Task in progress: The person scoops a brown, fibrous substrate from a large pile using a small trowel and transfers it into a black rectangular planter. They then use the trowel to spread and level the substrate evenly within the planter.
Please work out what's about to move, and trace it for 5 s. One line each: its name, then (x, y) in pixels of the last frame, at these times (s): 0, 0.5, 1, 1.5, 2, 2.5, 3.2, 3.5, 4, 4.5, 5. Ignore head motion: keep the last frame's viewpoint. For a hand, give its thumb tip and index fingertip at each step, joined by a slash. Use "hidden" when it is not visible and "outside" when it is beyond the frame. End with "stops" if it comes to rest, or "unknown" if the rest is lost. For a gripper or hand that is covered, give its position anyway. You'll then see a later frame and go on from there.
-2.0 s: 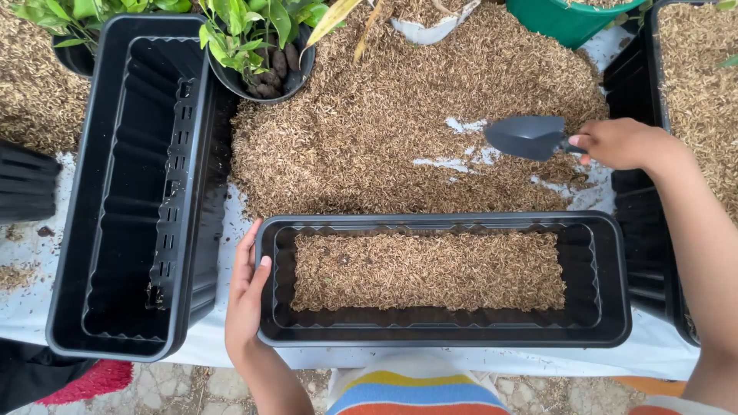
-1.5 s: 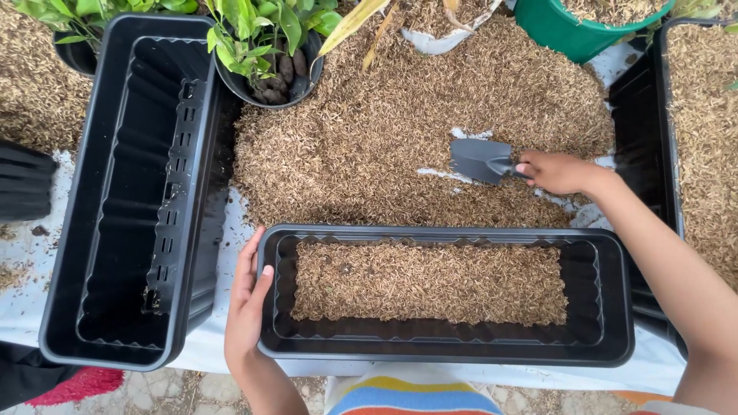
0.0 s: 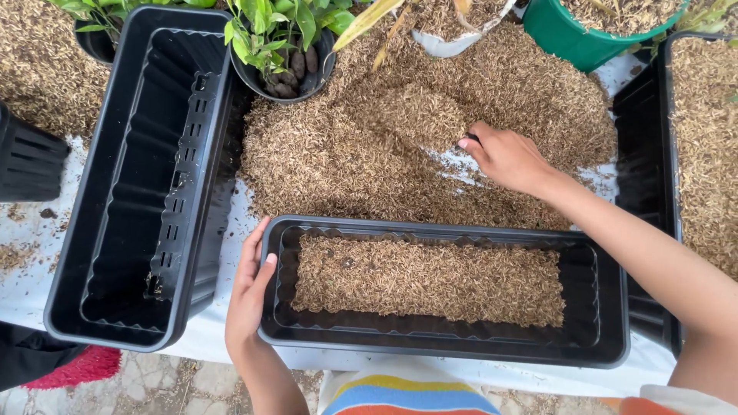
small dark garden trowel: (447, 129) (464, 156) (384, 266) (368, 301) (379, 284) (546, 121) (518, 128) (564, 141) (496, 126) (438, 130) (444, 130)
right hand: (462, 144)/(471, 150) (487, 178)/(496, 177) (415, 273)/(420, 259) (402, 306)/(411, 291) (408, 293)/(418, 278) (564, 141)/(590, 127) (538, 144)/(549, 127) (584, 147)/(607, 160) (517, 145)/(514, 143) (457, 135)/(458, 143) (477, 138)/(475, 145)

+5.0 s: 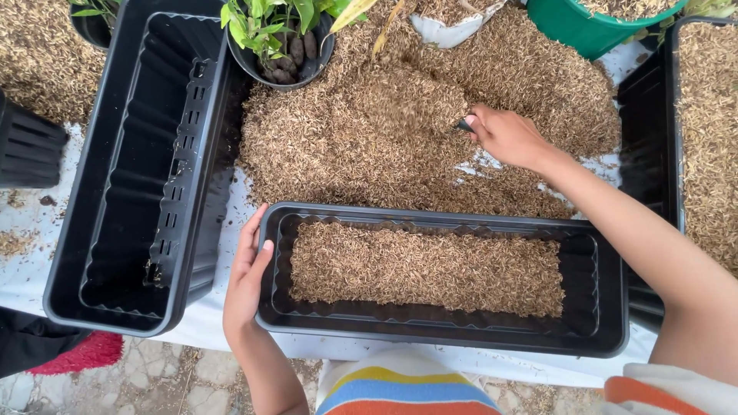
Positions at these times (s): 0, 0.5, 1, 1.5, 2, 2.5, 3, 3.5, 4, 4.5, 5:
small dark garden trowel: (444, 116) (473, 125) (476, 232) (484, 248) (562, 171) (494, 154) (406, 149) (402, 147) (432, 123) (495, 143) (558, 248)
right hand: (478, 124)/(475, 132) (508, 134)/(504, 143) (515, 252)/(516, 246) (522, 263)/(532, 244) (590, 193)/(613, 179) (519, 163)/(529, 166) (425, 157)/(431, 160) (423, 155)/(429, 160) (455, 137)/(461, 140) (526, 166)/(537, 167) (590, 280)/(598, 265)

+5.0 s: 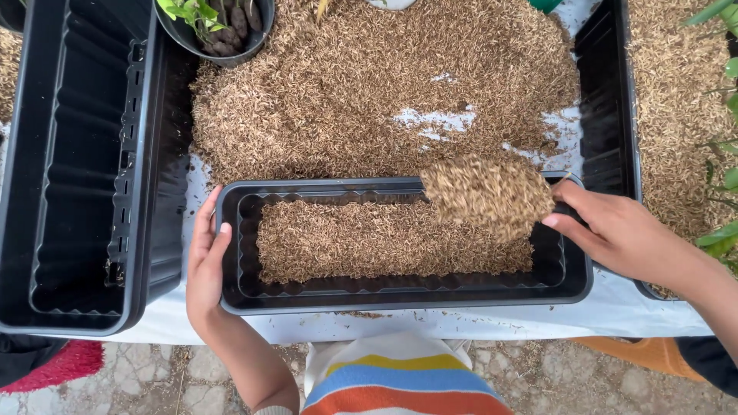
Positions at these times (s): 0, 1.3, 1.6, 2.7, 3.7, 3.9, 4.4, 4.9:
small dark garden trowel: (519, 198) (508, 117) (505, 107) (421, 101) (384, 91) (389, 81) (420, 81) (400, 158)
right hand: (551, 226)/(557, 210) (525, 118)/(553, 117) (523, 105)/(539, 104) (446, 113)/(451, 117) (397, 90)/(403, 94) (405, 90)/(411, 90) (443, 94)/(450, 93) (435, 175)/(439, 158)

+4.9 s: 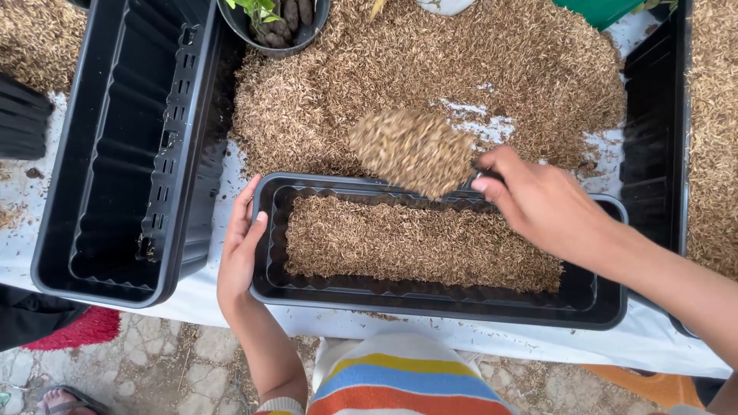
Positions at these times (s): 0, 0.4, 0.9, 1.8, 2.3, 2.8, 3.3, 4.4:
small dark garden trowel: (445, 165) (413, 225) (563, 248) (479, 224) (474, 246) (443, 255) (401, 250) (344, 232)
right hand: (480, 186)/(484, 169) (443, 234)/(449, 219) (609, 267)/(624, 249) (569, 238)/(524, 230) (510, 264)/(515, 242) (481, 271)/(479, 257) (437, 262)/(436, 250) (388, 237)/(377, 232)

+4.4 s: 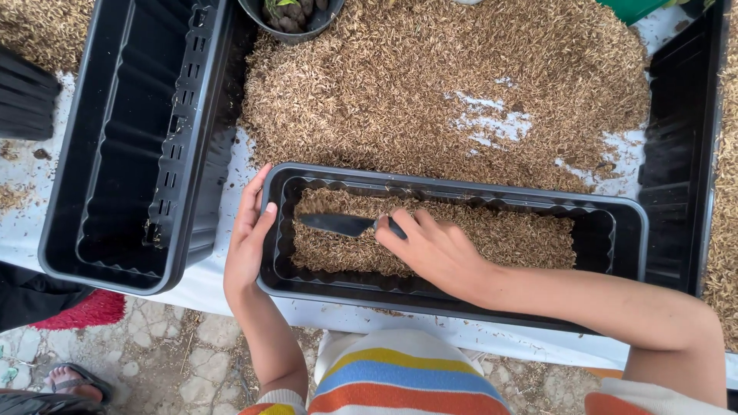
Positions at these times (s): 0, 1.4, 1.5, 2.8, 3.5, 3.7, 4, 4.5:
small dark garden trowel: (355, 225) (442, 268) (448, 272) (588, 289) (617, 297) (612, 300) (596, 298) (579, 247)
left hand: (263, 202)/(259, 167) (275, 203)/(266, 166) stops
right hand: (400, 232)/(389, 226) (479, 284)/(489, 272) (483, 290)/(495, 280) (630, 324)/(634, 301) (673, 334)/(657, 315) (677, 335)/(649, 320) (667, 328)/(633, 312) (626, 270)/(626, 268)

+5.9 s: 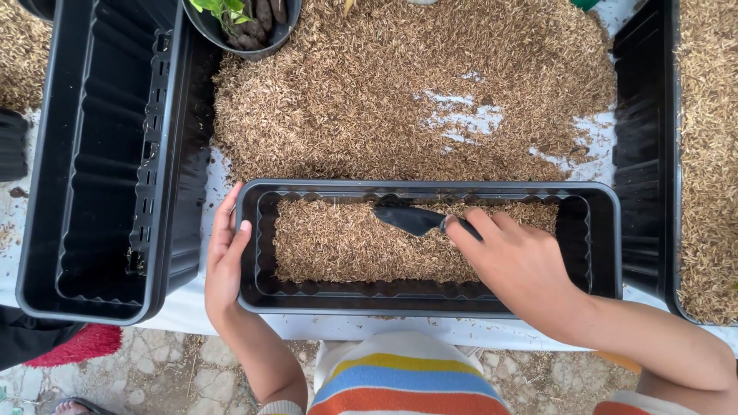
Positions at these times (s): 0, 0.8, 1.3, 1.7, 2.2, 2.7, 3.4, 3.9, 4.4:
small dark garden trowel: (426, 220) (355, 219) (327, 226) (332, 241) (330, 226) (325, 279) (348, 249) (363, 275) (375, 261)
right hand: (505, 231)/(465, 230) (400, 232)/(386, 225) (353, 245)/(352, 232) (361, 259)/(353, 247) (363, 245)/(355, 232) (392, 272)/(357, 276) (380, 263)/(378, 250) (401, 284)/(398, 275) (417, 273)/(418, 267)

